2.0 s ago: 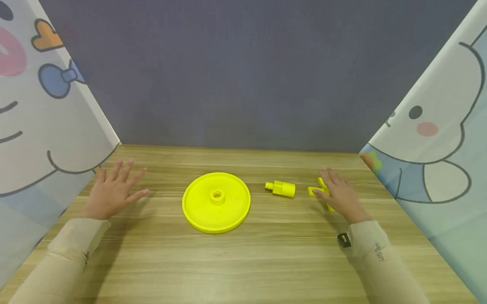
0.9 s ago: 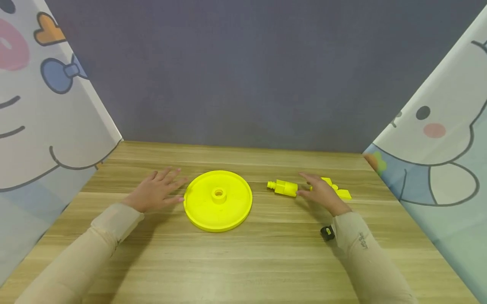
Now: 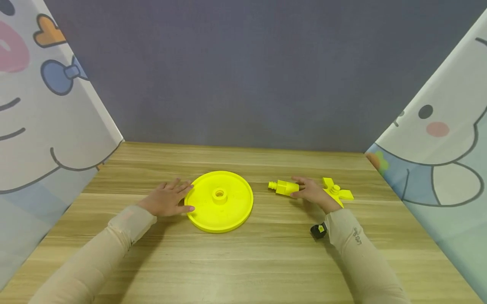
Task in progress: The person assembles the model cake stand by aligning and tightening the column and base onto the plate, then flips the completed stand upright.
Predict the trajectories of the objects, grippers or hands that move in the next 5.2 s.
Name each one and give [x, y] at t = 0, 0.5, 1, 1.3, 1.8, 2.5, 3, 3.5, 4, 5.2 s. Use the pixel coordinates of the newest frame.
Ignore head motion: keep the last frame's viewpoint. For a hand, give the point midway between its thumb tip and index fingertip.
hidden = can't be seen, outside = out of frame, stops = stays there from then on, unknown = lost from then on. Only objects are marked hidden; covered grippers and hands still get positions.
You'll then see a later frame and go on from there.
yellow threaded column: [285, 187] [284, 187] [283, 187] [283, 187] [280, 185] [274, 181] [258, 180] [245, 181] [234, 180] [228, 180]
right hand: [292, 188] [290, 190] [290, 191] [289, 190] [288, 188] [281, 183] [265, 182] [249, 182] [237, 180] [226, 174]

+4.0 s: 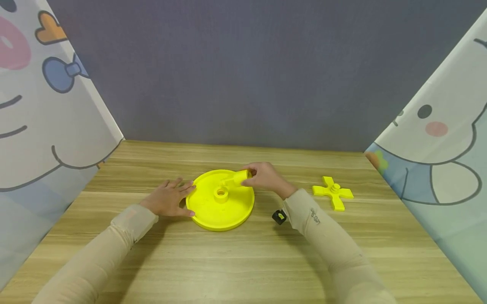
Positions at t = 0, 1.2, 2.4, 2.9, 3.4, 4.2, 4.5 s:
yellow threaded column: [236, 179] [230, 179] [225, 182] [223, 182] stops
right hand: [238, 178] [228, 172] [221, 177] [216, 178] stops

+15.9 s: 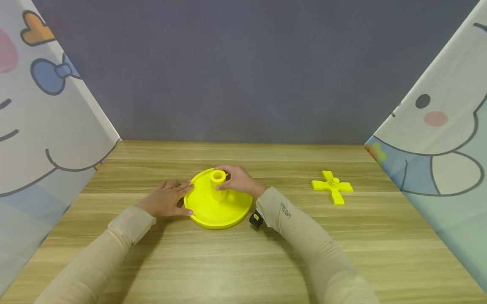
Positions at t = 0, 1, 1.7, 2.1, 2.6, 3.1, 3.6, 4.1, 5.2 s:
yellow cross-shaped base: [333, 186] [333, 186] [333, 186] [333, 186] [333, 186] [333, 186] [331, 185] [329, 185] [315, 187]
right hand: [212, 181] [213, 181] [267, 171] [302, 179] [332, 186] [345, 197] [343, 200] [340, 200] [328, 197]

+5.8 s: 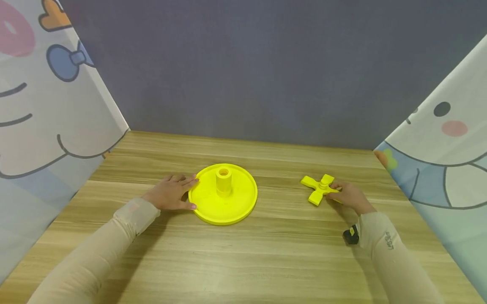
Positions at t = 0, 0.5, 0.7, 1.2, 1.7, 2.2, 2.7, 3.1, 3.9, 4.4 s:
yellow cross-shaped base: [320, 187] [313, 186] [309, 185] [295, 180] [287, 170] [275, 165] [259, 160] [244, 156] [231, 159] [227, 161]
right hand: [331, 196] [326, 191] [324, 191] [313, 182] [303, 175] [286, 170] [273, 167] [255, 163] [243, 166] [239, 169]

